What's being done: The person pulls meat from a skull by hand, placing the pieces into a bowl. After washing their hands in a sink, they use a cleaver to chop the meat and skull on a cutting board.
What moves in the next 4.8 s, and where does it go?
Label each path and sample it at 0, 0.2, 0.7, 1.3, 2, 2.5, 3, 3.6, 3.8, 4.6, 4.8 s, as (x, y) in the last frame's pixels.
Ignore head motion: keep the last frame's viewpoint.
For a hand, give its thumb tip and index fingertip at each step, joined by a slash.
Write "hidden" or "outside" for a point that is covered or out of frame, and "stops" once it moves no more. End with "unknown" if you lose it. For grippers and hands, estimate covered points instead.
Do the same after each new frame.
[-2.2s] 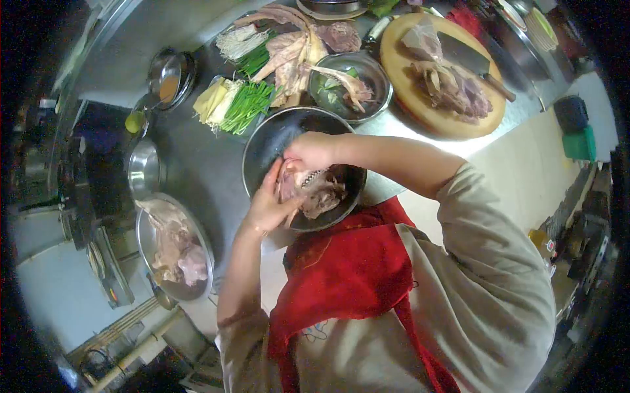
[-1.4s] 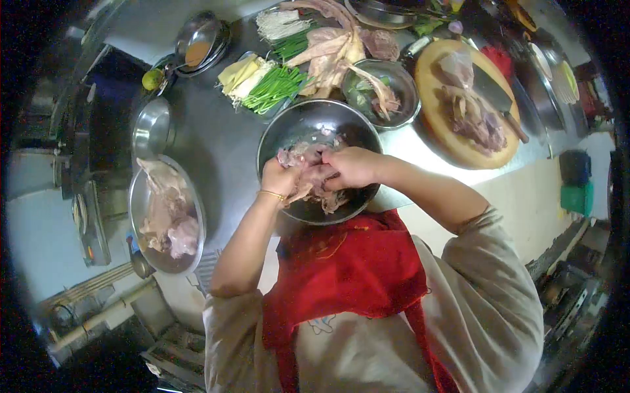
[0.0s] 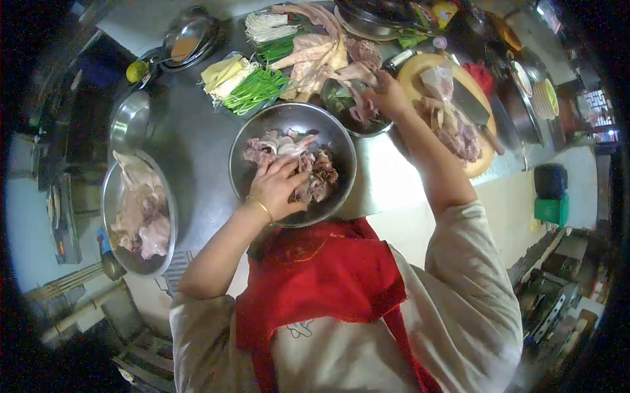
large steel mixing bowl: (293, 165) (293, 165) (293, 165) (293, 165) (293, 165) (293, 165) (242, 173) (208, 151) (208, 151) hidden hidden
pile of torn meat pieces: (292, 164) (291, 161) (286, 167) (292, 178) (301, 183) (290, 182) (245, 183) (215, 159) (215, 159) hidden hidden
left hand: (300, 199)/(305, 168) (307, 193)/(305, 166) (269, 162)/(270, 139) (287, 196)/(289, 180) (283, 181)/(283, 153) (216, 209)/(212, 197) (205, 256)/(197, 245) (187, 250)/(184, 239) (208, 212)/(213, 199) (507, 296)/(508, 301) (519, 308)/(518, 313)
right hand: (364, 91)/(373, 72) (346, 117)/(341, 102) (312, 194)/(295, 170) (322, 180)/(305, 168) (319, 170)/(307, 152) (391, 151)/(384, 147) (284, 179)/(286, 184) (271, 178)/(272, 182) (316, 176)/(312, 176) (451, 353)/(449, 350) (456, 359)/(454, 357)

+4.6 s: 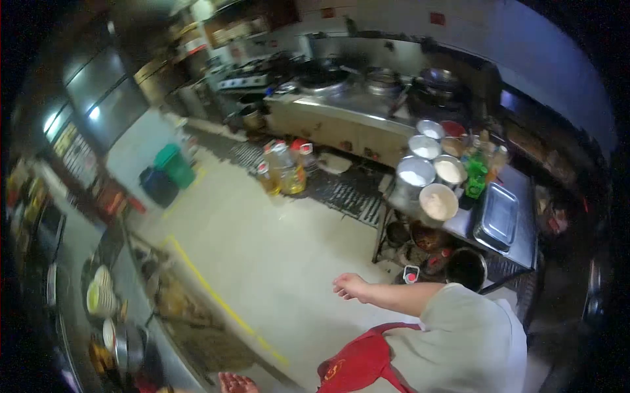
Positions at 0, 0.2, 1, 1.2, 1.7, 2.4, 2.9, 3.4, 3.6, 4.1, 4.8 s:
left hand: (220, 380)/(221, 374) (213, 311)/(216, 304) (280, 103)/(285, 101) (301, 82)/(307, 80) (352, 61)/(357, 63) (378, 72)/(382, 76) (378, 68)/(383, 72) (374, 63)/(381, 64) (380, 63)/(383, 66) (372, 42)/(377, 39) (246, 174)/(237, 185)
right hand: (332, 284)/(332, 287) (335, 251)/(335, 254) (358, 130)/(356, 132) (374, 97)/(373, 99) (384, 76)/(385, 79) (387, 78)/(388, 78) (385, 79)/(385, 80) (384, 77)/(386, 76) (376, 79)/(376, 79) (382, 60)/(383, 59) (297, 121)/(295, 119)

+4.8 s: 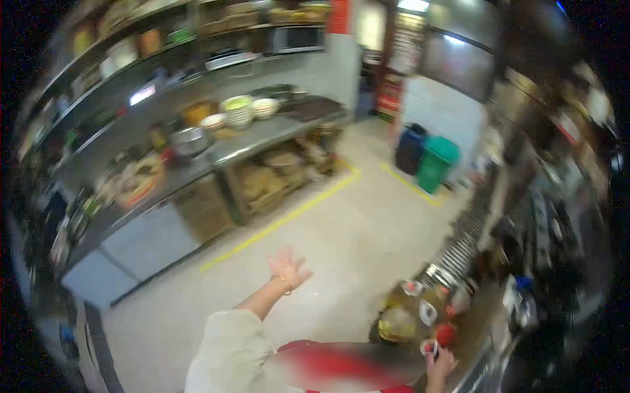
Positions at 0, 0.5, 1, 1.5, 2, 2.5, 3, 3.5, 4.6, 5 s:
cleaver with wooden handle: hidden (143, 170) (143, 170) (143, 170) (143, 170) (143, 170) (143, 170) (143, 170) (144, 168) (138, 157)
left hand: (311, 274)/(303, 259) (165, 338)/(160, 337) (120, 291)/(116, 295) (105, 253)/(103, 253) (118, 206)/(115, 203) (85, 161)/(83, 160) (92, 158)/(89, 159) (91, 155)/(88, 155) (108, 187)/(108, 184) (124, 184)/(120, 181)
right hand: (430, 355)/(438, 350) (283, 222)/(289, 213) (169, 184)/(171, 184) (113, 134)/(113, 129) (113, 134)/(112, 127) (114, 139)/(114, 139) (110, 144)/(110, 142) (128, 157)/(128, 152) (150, 177)/(151, 173) (143, 169)/(142, 162)

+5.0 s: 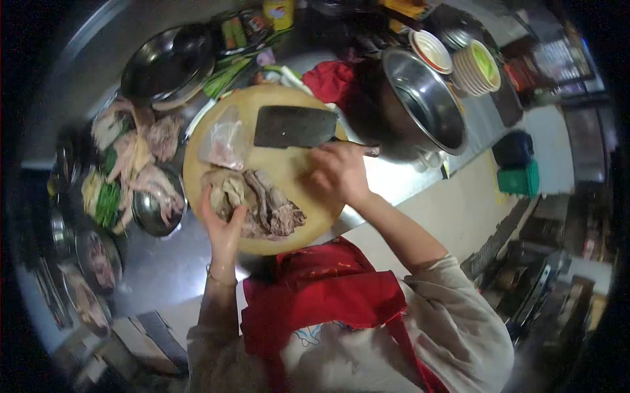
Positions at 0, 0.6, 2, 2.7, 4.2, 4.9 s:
cleaver with wooden handle: (297, 128) (297, 128) (355, 143) (250, 211) (261, 228) (211, 220)
purplish meaty skull piece: (276, 206) (273, 153) (282, 151) stops
pale meat chunk with skin: (228, 196) (230, 206) (222, 192) (235, 192) (246, 188) (244, 184)
left hand: (240, 206)/(210, 187) (203, 211)/(187, 205) (224, 208)/(220, 193) (233, 221)/(227, 213) (226, 227)/(213, 223) (224, 223)/(216, 221)
right hand: (321, 175)/(316, 151) (301, 169)/(281, 145) (373, 171)/(370, 148) (305, 243)/(298, 223) (324, 258)/(323, 242) (275, 242)/(272, 226)

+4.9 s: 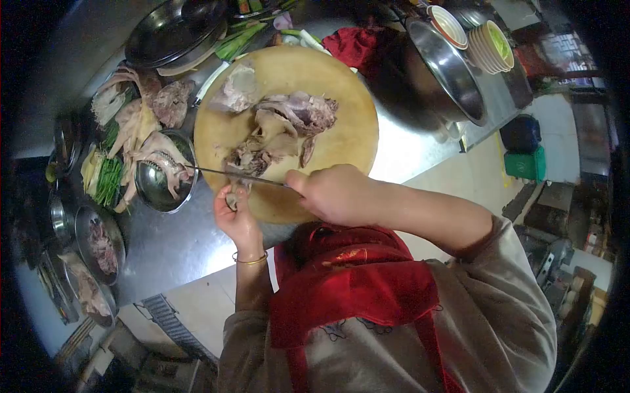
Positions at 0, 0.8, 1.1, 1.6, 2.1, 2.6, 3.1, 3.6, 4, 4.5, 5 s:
cleaver with wooden handle: (234, 176) (288, 175) (289, 183) (290, 186) (292, 184) (298, 195) (282, 189) (250, 186) (298, 190) (266, 190) (293, 200)
small rolled piece of pale meat: (234, 196) (264, 191) (274, 192) (279, 197) (280, 193) hidden hidden hidden (278, 195) (272, 202) hidden
left hand: (241, 188)/(231, 186) (263, 199)/(262, 195) (276, 200)/(273, 194) (281, 200)/(274, 197) (284, 199)/(282, 196) (281, 200)/(278, 188) (280, 199)/(278, 193) (277, 203)/(274, 199) (280, 212)/(281, 200) (276, 209)/(278, 199) (277, 208)/(278, 204)
right hand: (304, 204)/(302, 186) (347, 201)/(343, 184) (350, 206)/(345, 196) (358, 212)/(350, 199) (362, 210)/(351, 198) (365, 220)/(349, 206) (345, 213)/(336, 199) (311, 205)/(303, 195) (363, 218)/(356, 201) (324, 214)/(322, 201) (360, 230)/(353, 215)

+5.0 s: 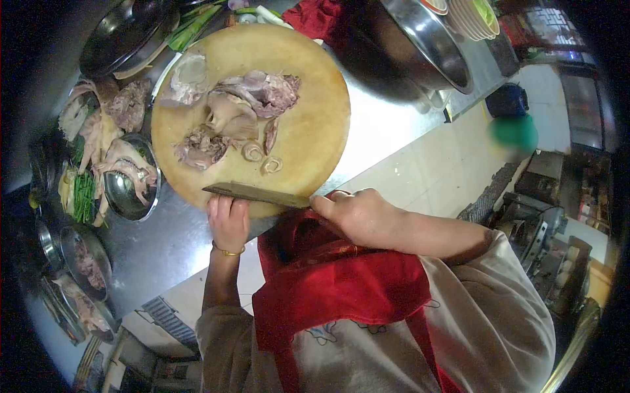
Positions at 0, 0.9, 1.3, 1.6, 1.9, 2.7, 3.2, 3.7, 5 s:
cleaver with wooden handle: (256, 195) (232, 189) (251, 199) (260, 178) (235, 197) (238, 205) (342, 119) (270, 175) (268, 190)
small rolled piece of pale meat: hidden hidden hidden (236, 194) (234, 199) (231, 206) hidden hidden hidden
left hand: (245, 202)/(245, 198) (243, 207)/(245, 200) (240, 205)/(243, 198) (242, 208)/(244, 200) (238, 210)/(242, 201) (234, 216)/(237, 208) (272, 143)/(269, 137) (211, 193)/(203, 183) (252, 199)/(252, 197)
right hand: (335, 220)/(325, 204) (304, 213)/(294, 196) (330, 215)/(318, 201) (322, 204)/(311, 192) (304, 217)/(298, 200) (310, 229)/(307, 212) (390, 189)/(393, 174) (327, 202)/(322, 187) (341, 211)/(331, 191)

